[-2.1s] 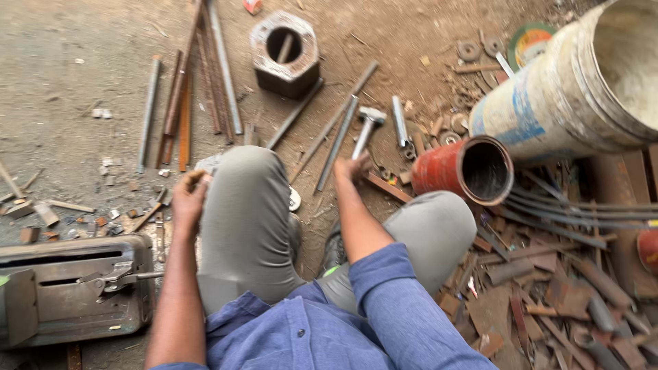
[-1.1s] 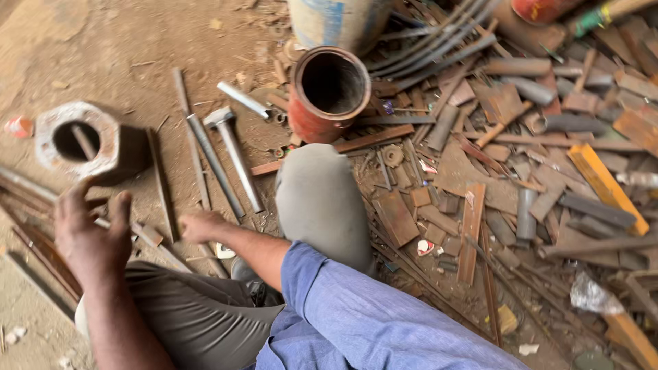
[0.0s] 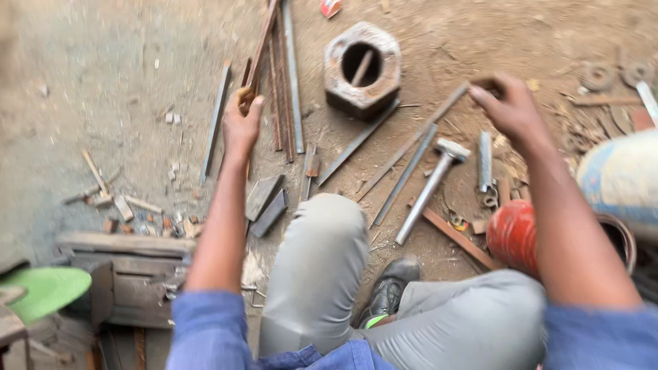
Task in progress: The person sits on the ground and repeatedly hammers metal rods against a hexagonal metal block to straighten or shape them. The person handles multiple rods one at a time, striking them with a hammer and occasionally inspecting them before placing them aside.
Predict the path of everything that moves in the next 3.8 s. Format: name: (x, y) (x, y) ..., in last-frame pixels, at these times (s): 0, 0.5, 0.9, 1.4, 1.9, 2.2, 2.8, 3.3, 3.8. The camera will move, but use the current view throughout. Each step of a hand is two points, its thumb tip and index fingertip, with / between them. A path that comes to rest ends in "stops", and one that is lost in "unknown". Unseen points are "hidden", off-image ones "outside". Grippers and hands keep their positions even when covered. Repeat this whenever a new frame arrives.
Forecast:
steel hammer: (428, 189) (428, 189) (428, 189) (442, 164) (440, 158) (442, 157) (442, 159) (453, 125) (493, 13)
orange rusty angle iron: (254, 127) (254, 127) (257, 84) (268, 51) (358, 47) (372, 12) (382, 1) (363, 39) (372, 51)
brown rusty angle iron: (244, 80) (246, 89) (238, 76) (225, 81) stops
left hand: (261, 98)/(248, 86) (281, 127)/(276, 128) (262, 138)/(251, 133) (290, 110)/(280, 117) (357, 91)/(371, 87) (381, 44)/(404, 34) (386, 36)/(410, 21) (332, 100)/(332, 80) (357, 87)/(348, 98)
right hand: (472, 90)/(471, 83) (450, 180)/(445, 161) (420, 153)/(425, 143) (406, 194)/(415, 183) (415, 175)/(438, 154) (417, 173)/(444, 153) (420, 169)/(453, 160) (428, 151)/(430, 150) (433, 57)/(435, 44)

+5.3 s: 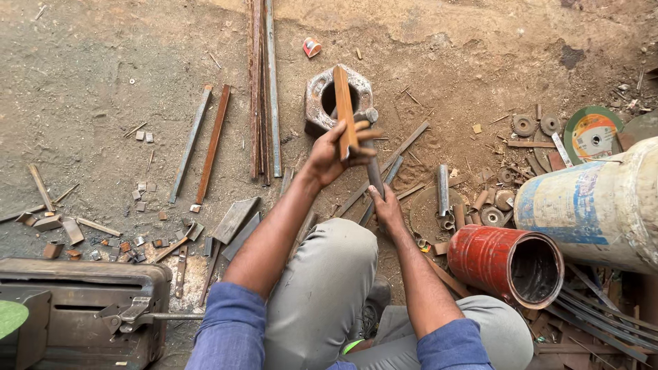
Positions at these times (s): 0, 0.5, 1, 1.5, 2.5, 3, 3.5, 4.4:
steel hammer: (372, 164) (374, 164) (461, 83) (358, 128) (403, 126) (398, 170) (392, 165) (379, 169)
orange rusty angle iron: (344, 109) (353, 93) (332, 109) (339, 117) (333, 119) (299, 125) (296, 148) (296, 148)
left hand: (338, 122)/(365, 124) (342, 92)/(377, 92) (318, 155)/(306, 148) (327, 152)/(314, 147) (323, 151)/(323, 170) (308, 162)/(283, 147) (204, 199)/(182, 196) (201, 192)/(192, 187)
right hand: (372, 189)/(376, 188) (375, 188)/(378, 188) (436, 142)/(419, 126) (361, 161)/(371, 166) (389, 166)/(394, 162) (391, 199)/(403, 202) (389, 196)/(397, 196) (375, 202)/(384, 206)

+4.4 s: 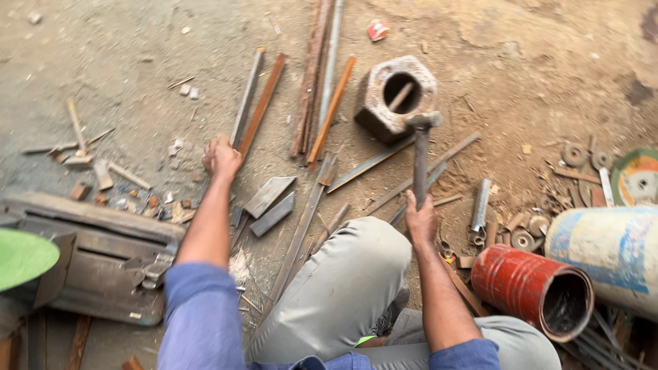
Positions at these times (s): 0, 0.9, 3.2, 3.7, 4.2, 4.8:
steel hammer: (421, 159) (421, 166) hidden hidden (419, 141) (428, 147)
grey angle iron: (246, 100) (425, 159) (394, 172) (404, 140) (319, 140) (377, 86)
left hand: (235, 150)/(227, 144) (381, 165)/(385, 165) (412, 165)/(404, 154) (418, 140)/(409, 112) (345, 165)/(347, 164) (375, 103)/(401, 87)

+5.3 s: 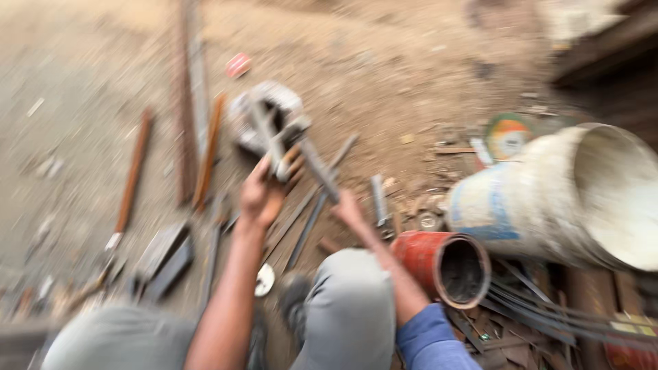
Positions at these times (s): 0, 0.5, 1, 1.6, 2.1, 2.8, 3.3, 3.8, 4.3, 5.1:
steel hammer: (317, 166) (310, 174) (375, 113) (297, 113) (292, 128) (302, 180) (308, 159) (277, 160) (276, 169) (280, 133)
grey angle iron: (267, 136) (257, 147) (255, 130) (259, 137) (253, 156) (249, 163) (244, 217) (250, 221) (246, 219) (245, 216)
left hand: (264, 160)/(281, 146) (255, 191)/(234, 184) (243, 170)/(244, 185) (247, 181)/(247, 194) (240, 197)/(237, 209) (250, 183)/(250, 181) (235, 222)/(251, 231) (243, 218)/(256, 237) (241, 219)/(253, 230) (240, 218)/(252, 231)
right hand: (331, 208)/(338, 193) (320, 219)/(328, 211) (357, 169)/(348, 162) (314, 154)/(312, 160) (309, 166)/(318, 167) (314, 207)/(322, 206) (317, 193)/(315, 201) (294, 187)/(297, 186) (298, 190)/(300, 194) (296, 174)/(298, 177)

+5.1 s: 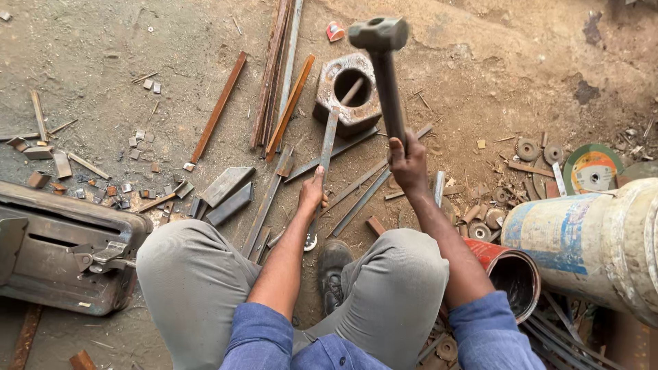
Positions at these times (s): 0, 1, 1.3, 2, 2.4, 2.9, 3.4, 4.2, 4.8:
steel hammer: (389, 92) (381, 140) (384, 142) (385, 136) (390, 150) (393, 148) (394, 146) (384, 122) (380, 150)
grey angle iron: (324, 166) (344, 139) (335, 155) (351, 108) (375, 91) (385, 74) (366, 92) (350, 102) (295, 95)
left hand: (320, 167)/(325, 183) (343, 151)/(343, 164) (325, 162)/(332, 175) (343, 156)/(341, 155) (366, 111)/(380, 114) (374, 85)/(389, 74) (357, 134)/(352, 132) (336, 128)/(330, 135) (290, 126)/(274, 126)
right hand: (393, 138)/(391, 142) (389, 168)/(386, 181) (391, 165)/(388, 179) (395, 166)/(390, 179) (396, 165)/(390, 180) (400, 168)/(393, 181) (405, 169)/(395, 180) (392, 155)/(396, 153) (386, 180)/(391, 179)

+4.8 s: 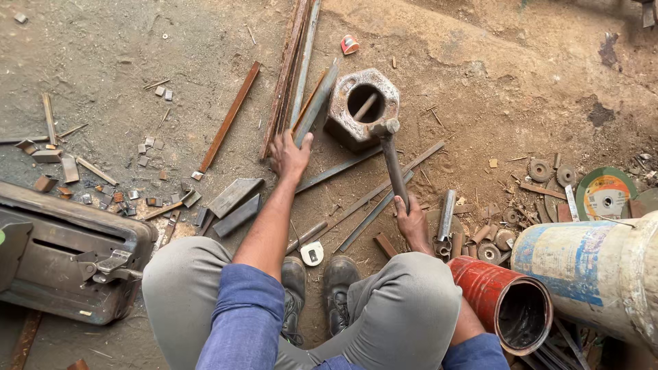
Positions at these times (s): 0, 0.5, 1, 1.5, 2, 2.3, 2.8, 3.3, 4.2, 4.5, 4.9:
steel hammer: (394, 168) (398, 172) (397, 171) (392, 167) (397, 177) (395, 176) (396, 178) (416, 182) (410, 136) (397, 166) (406, 160)
brown rusty angle iron: (230, 116) (242, 109) (243, 111) (342, 122) (395, 110) (397, 105) (403, 101) (365, 116) (366, 128) (368, 103) (389, 105)
left hand: (306, 138)/(289, 136) (237, 154)/(216, 138) (235, 157)/(226, 151) (322, 158)/(325, 168) (377, 126)/(395, 116) (381, 116)/(398, 105) (393, 109)/(401, 124) (351, 154)/(344, 165) (346, 156)/(335, 159) (354, 144)/(343, 153) (364, 119)/(371, 126)
right hand: (398, 198)/(402, 197) (403, 204)/(405, 203) (401, 203)/(402, 206) (397, 198)/(397, 203) (399, 195)/(399, 198) (398, 196)/(398, 199) (398, 196)/(398, 200) (418, 217)/(407, 221) (411, 172)/(413, 176) (400, 191)/(407, 198) (410, 189)/(407, 204)

